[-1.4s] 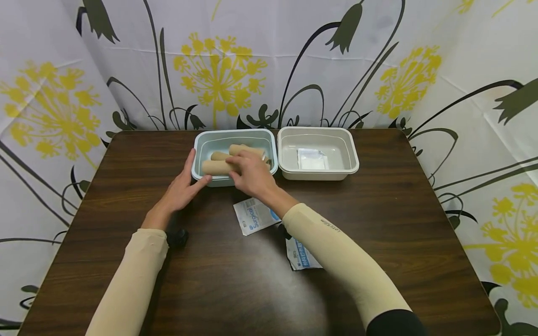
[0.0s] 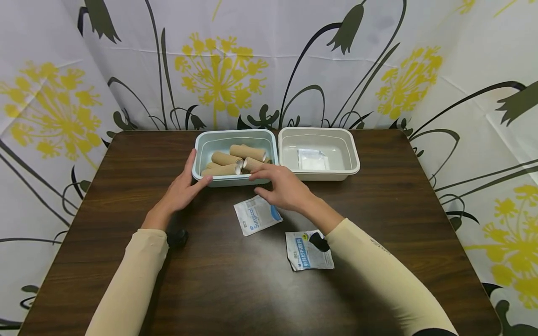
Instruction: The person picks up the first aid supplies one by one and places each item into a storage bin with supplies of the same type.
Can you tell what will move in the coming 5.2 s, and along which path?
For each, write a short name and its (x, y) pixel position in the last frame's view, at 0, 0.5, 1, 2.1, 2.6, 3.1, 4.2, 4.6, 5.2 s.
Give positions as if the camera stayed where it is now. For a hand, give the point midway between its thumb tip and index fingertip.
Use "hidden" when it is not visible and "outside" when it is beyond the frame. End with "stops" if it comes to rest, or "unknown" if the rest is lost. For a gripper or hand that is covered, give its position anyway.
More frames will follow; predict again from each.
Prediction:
crumpled white packet with blue stripe: (308, 251) (308, 251) (307, 251) (303, 232) (314, 180) (326, 154) stops
right hand: (243, 185) (278, 233) (292, 256) (290, 237) (299, 187) (310, 159) (306, 156) (309, 157) (313, 157)

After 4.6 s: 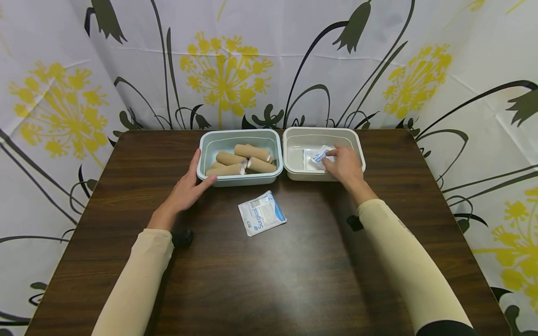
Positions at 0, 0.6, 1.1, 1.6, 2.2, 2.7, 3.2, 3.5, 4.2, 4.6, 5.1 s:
white and blue surgical pad packet: (261, 214) (261, 214) (261, 214) (261, 214) (262, 214) (265, 217) (268, 222) (271, 227) (288, 200) (305, 167) (308, 153)
right hand: (314, 157) (318, 157) (299, 165) (259, 213) (255, 212) (256, 217) (258, 223) (261, 228) (278, 204) (294, 175) (297, 159)

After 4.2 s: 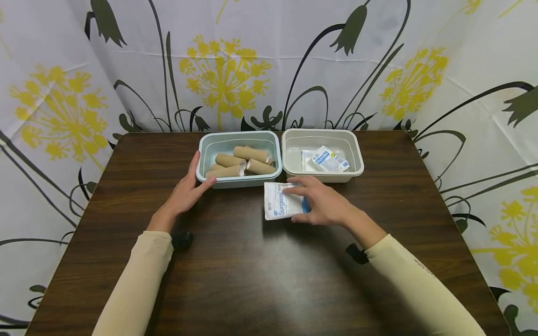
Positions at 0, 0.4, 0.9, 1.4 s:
white and blue surgical pad packet: (287, 201) (303, 168) (307, 154) (308, 153)
right hand: (277, 205) (292, 176) (296, 160) (296, 158)

